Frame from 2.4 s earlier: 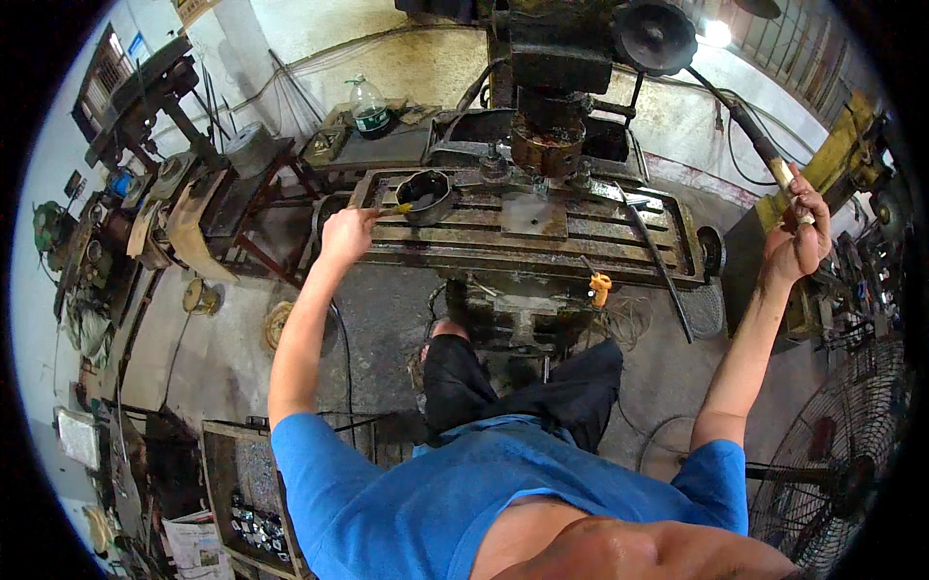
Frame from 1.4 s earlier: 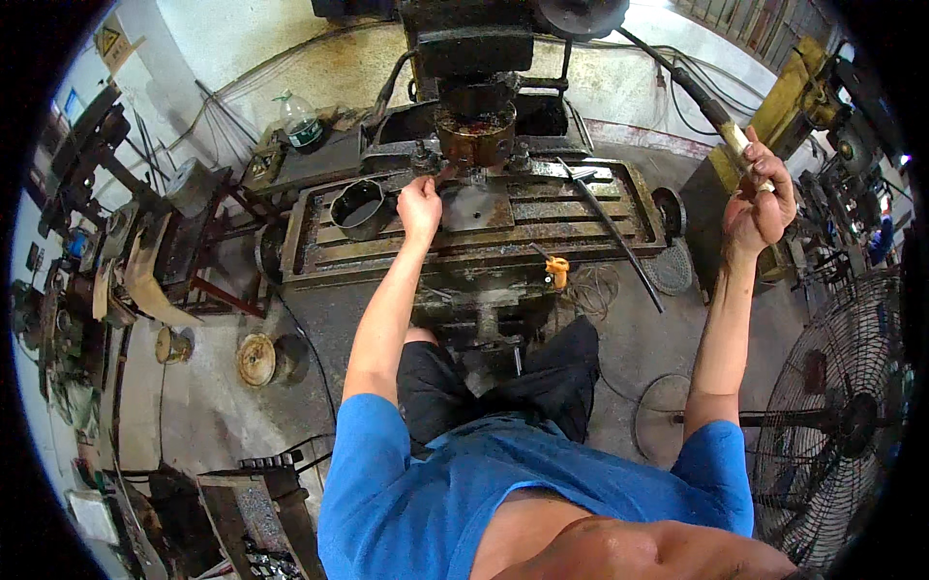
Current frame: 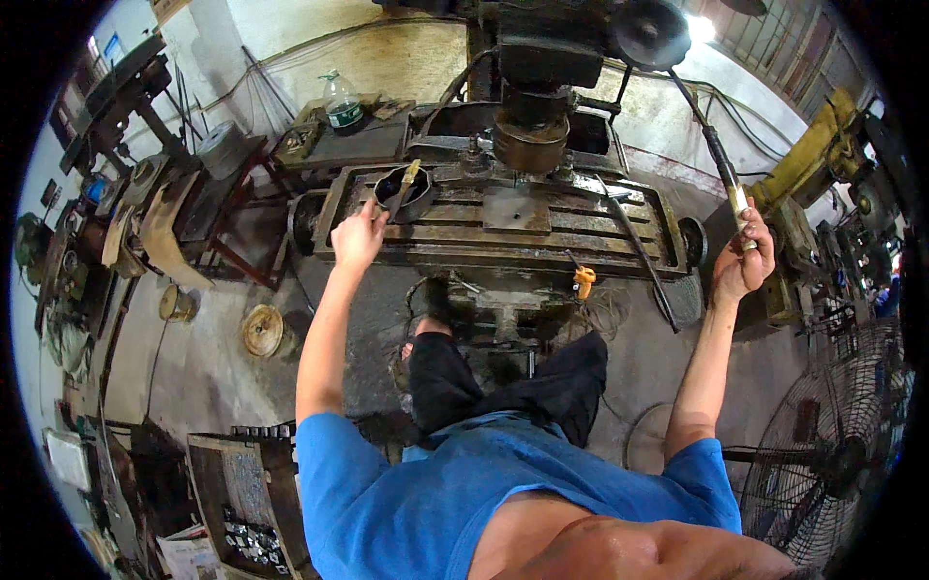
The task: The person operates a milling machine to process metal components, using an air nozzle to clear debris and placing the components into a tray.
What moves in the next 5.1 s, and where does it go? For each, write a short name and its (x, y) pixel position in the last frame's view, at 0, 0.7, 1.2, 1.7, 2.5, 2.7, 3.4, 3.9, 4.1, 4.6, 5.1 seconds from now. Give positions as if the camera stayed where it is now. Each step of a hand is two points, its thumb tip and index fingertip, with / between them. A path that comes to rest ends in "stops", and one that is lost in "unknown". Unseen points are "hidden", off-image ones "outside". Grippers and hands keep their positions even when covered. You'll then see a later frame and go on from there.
orange air blow gun: (584, 278) (584, 278) (584, 278) (584, 278) (626, 267) (572, 253) (467, 370) (538, 294) (569, 241) (600, 267) (589, 281)
long feed lever with pale grip: (720, 157) (756, 154) (772, 129) (790, 96) hidden hidden (787, 102) stops
small shiny metal component: hidden hidden hidden (228, 535) (247, 365) (274, 356) (358, 319) (392, 291) (466, 231) (507, 206) (523, 191)
left hand: (382, 216)/(372, 201) (252, 514)/(244, 516) (260, 529)/(254, 529) (236, 513)/(232, 518) (232, 358)/(233, 354) (260, 347)/(265, 346) (349, 314)/(351, 294) (405, 289)/(403, 269) (474, 240)/(474, 221) (504, 215)/(510, 199) (518, 197)/(523, 188)
right hand: (746, 247)/(747, 230) (790, 213)/(799, 186) unknown

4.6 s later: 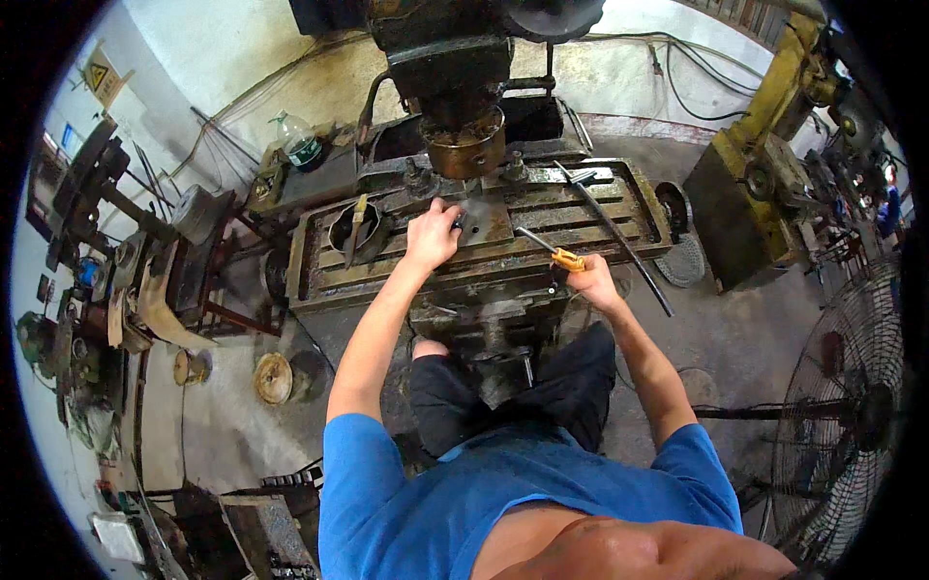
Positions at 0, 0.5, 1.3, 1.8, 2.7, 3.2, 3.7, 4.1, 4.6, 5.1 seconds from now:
orange air blow gun: (568, 261) (558, 279) stops
long feed lever with pale grip: (729, 26) (729, 26) outside (703, 65) (694, 97) (684, 105) (677, 114) (667, 115) (684, 105) (692, 75)
small shiny metal component: (457, 220) (472, 199) (462, 193) (463, 193) (462, 191) (369, 277) (242, 462) hidden hidden hidden
left hand: (457, 231)/(459, 212) (469, 207)/(471, 196) (470, 201)/(455, 187) (470, 199)/(449, 204) (468, 200)/(450, 197) (384, 277)/(380, 260) (241, 456)/(239, 454) (291, 527)/(283, 530) (308, 548)/(303, 551) (310, 558)/(305, 561)
right hand: (570, 280)/(561, 269) (592, 313)/(586, 298) unknown

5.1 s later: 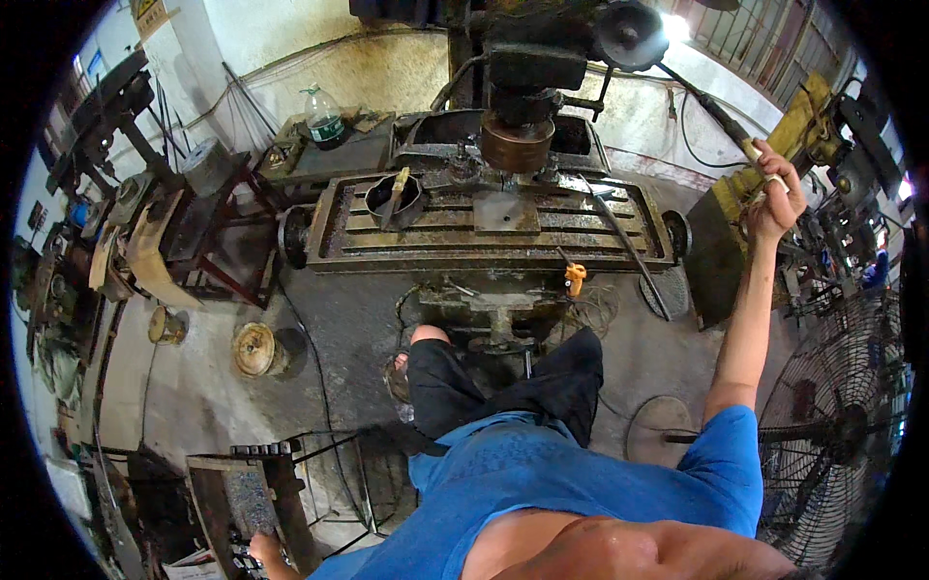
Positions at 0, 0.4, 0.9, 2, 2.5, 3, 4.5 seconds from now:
orange air blow gun: (575, 275) (575, 275) (575, 275) (407, 334) (540, 222) (600, 249) (573, 275)
long feed lever with pale grip: (721, 117) (743, 78) (755, 63) (755, 63) (755, 63) (755, 63) (743, 92)
small shiny metal component: hidden hidden (205, 480) (332, 324) (397, 286) (495, 210) (496, 188)
left hand: (270, 538)/(264, 541) (263, 542)/(259, 543) (191, 473)/(197, 473) (324, 312)/(329, 309) (400, 291)/(389, 269) (492, 216)/(486, 195) (500, 196)/(484, 193)
right hand: (774, 181)/(764, 166) (805, 103)/(795, 93) (606, 293)/(602, 279) (443, 349)/(445, 336) (550, 244)/(560, 240) (608, 279)/(599, 263) (808, 154)/(804, 114)

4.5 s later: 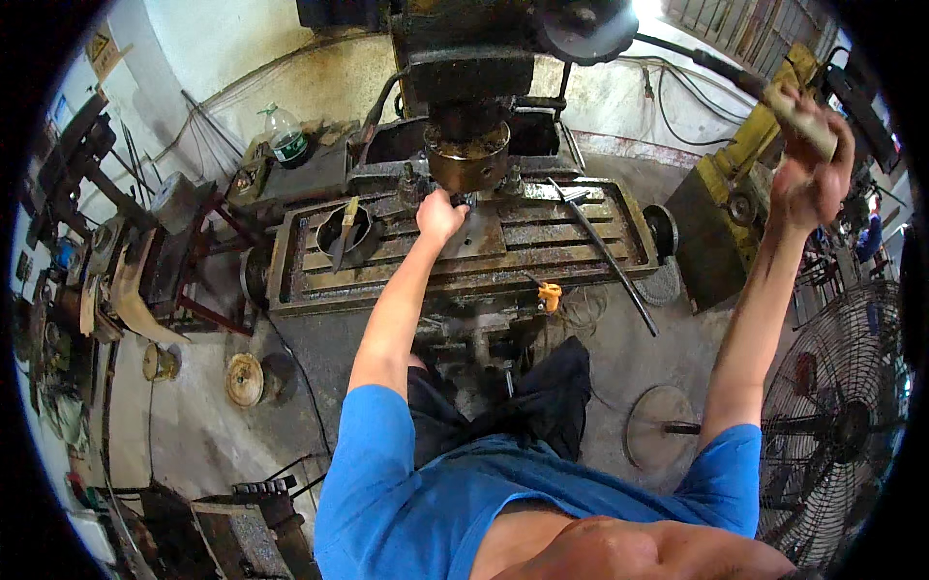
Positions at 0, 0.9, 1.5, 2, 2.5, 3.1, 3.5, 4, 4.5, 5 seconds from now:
wooden-handled oil brush: (344, 232) (344, 232) (344, 232) (344, 232) (344, 232) (335, 228) (428, 203) (448, 216) (442, 229) (448, 225)
long feed lever with pale grip: (742, 80) (709, 125) (717, 116) (711, 121) (705, 123) (709, 124) (701, 118) (698, 139) (686, 142) (686, 141)
small shiny metal component: (459, 202) (456, 202) (456, 200) (457, 201) (434, 210) hidden hidden hidden hidden hidden
left hand: (464, 211)/(446, 208) (465, 209)/(445, 209) (464, 208)/(445, 209) (464, 210)/(445, 211) (441, 217)/(432, 200) (341, 249)/(334, 238) (429, 209)/(426, 205) (435, 224)/(435, 220) (419, 243)/(423, 236) (429, 238)/(431, 233)
right hand: (824, 160)/(817, 105) (765, 217)/(771, 200) (776, 196)/(780, 181) (763, 212)/(768, 199) (758, 217)/(762, 202) (760, 211)/(762, 198) (754, 217)/(758, 204) (739, 230)/(741, 220) (723, 235)/(722, 232) (725, 227)/(721, 232)

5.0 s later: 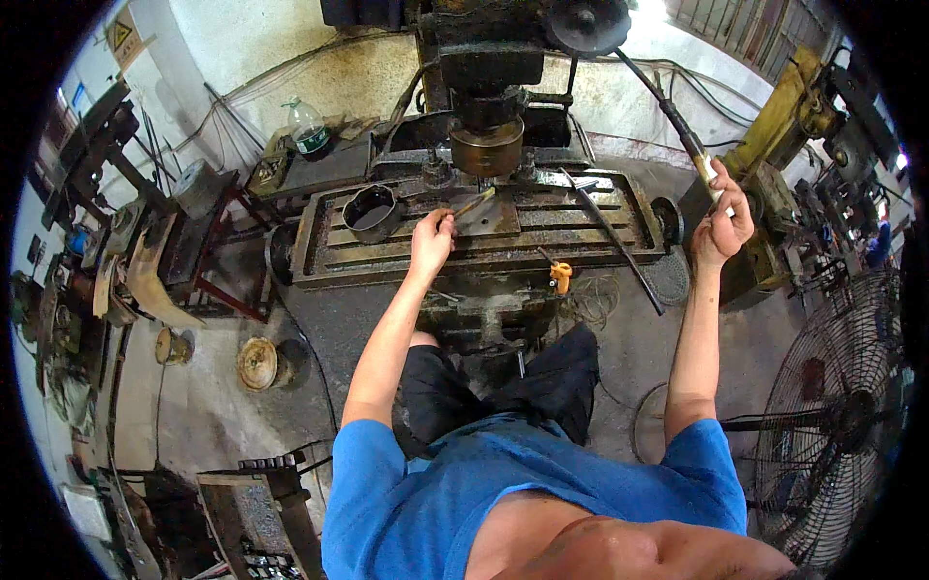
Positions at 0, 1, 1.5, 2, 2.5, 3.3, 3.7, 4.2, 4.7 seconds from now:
wooden-handled oil brush: (469, 206) (474, 192) (442, 193) (373, 200) (372, 209) stops
orange air blow gun: (560, 274) (560, 274) (560, 274) (553, 276) (585, 262) (533, 224) (434, 356) (408, 394) (412, 400)
small shiny metal component: hidden hidden hidden hidden hidden (276, 377) (361, 352) (244, 545) hidden
left hand: (450, 217)/(452, 214) (452, 205)/(453, 203) (418, 209)/(418, 204) (369, 222)/(362, 212) (312, 279)/(304, 272) (280, 370)/(281, 370) (345, 338)/(361, 337) (249, 540)/(237, 535) (246, 540)/(247, 551)
right hand: (720, 204)/(717, 209) (773, 148)/(773, 159) (779, 144)/(785, 122) (556, 291)/(555, 285) (579, 302)/(559, 259) (545, 244)/(556, 241) (466, 371)/(474, 357) (435, 404)/(433, 389) (441, 408)/(433, 391)

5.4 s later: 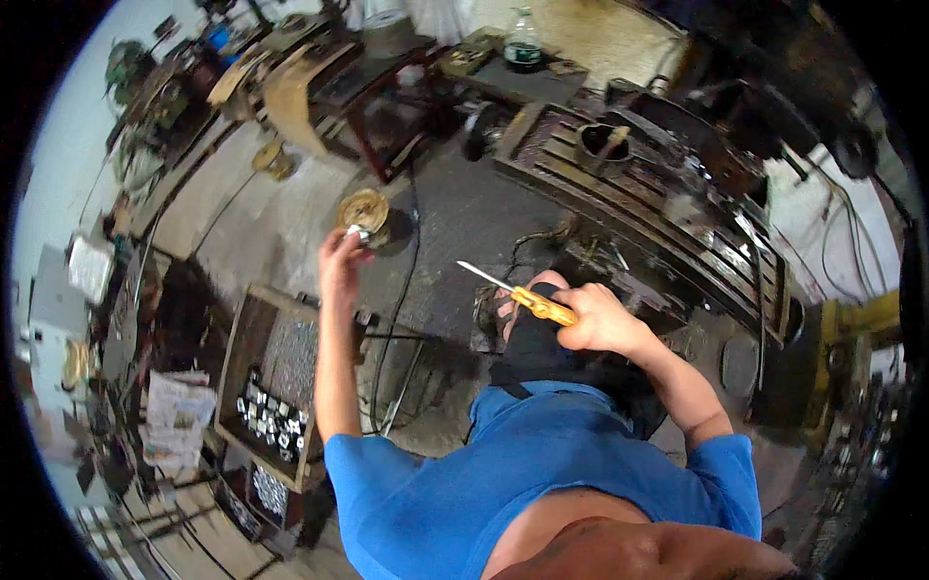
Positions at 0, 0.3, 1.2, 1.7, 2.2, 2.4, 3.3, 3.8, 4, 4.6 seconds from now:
orange air blow gun: (543, 306) (609, 288) (756, 268) (706, 305) stops
long feed lever with pale grip: (893, 217) (893, 217) (893, 217) (893, 217) (893, 217) hidden (890, 241) (886, 242) (883, 242) (890, 245)
small shiny metal component: (357, 235) (527, 222) (679, 208) (677, 203) (684, 192) stops
left hand: (352, 238)/(351, 232) (527, 207)/(530, 203) (674, 216)/(679, 204) (675, 208)/(677, 198) (684, 197)/(681, 183) (687, 196)/(682, 182) (687, 198)/(673, 188) stops
right hand: (572, 332)/(566, 309) (628, 322)/(627, 313) (739, 292)/(736, 295) (707, 322)/(708, 313) (820, 312)/(826, 285) unknown

